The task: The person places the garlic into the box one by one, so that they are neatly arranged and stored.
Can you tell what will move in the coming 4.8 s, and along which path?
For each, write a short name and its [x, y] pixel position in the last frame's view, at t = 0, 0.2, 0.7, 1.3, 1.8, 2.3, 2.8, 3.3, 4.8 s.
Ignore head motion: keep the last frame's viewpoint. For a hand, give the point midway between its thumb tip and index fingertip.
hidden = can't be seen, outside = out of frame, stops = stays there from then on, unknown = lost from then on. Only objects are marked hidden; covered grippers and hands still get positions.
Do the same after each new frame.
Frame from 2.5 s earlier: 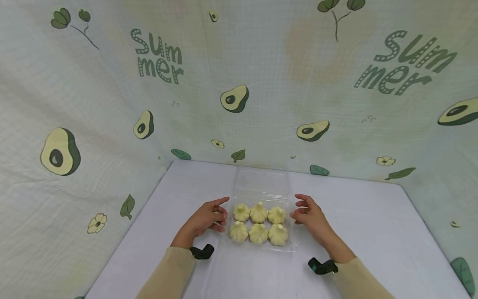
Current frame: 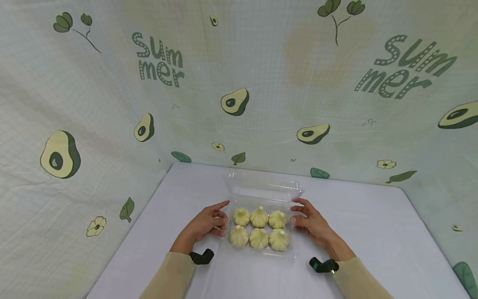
left hand: [229, 214] [228, 214] [226, 207] [229, 213] [229, 213] [229, 214] [227, 211] [227, 210] [226, 231]
right hand: [294, 213] [295, 213] [296, 216] [296, 218] [297, 217] [298, 219] [296, 229] [295, 255] [294, 258]

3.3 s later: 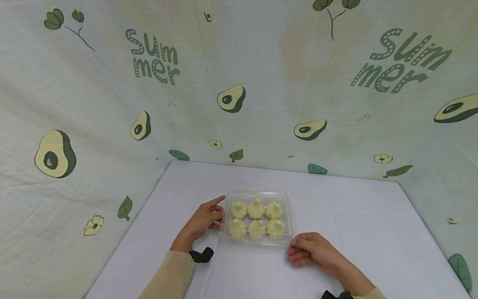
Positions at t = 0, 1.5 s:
left hand: [226, 208] [224, 228]

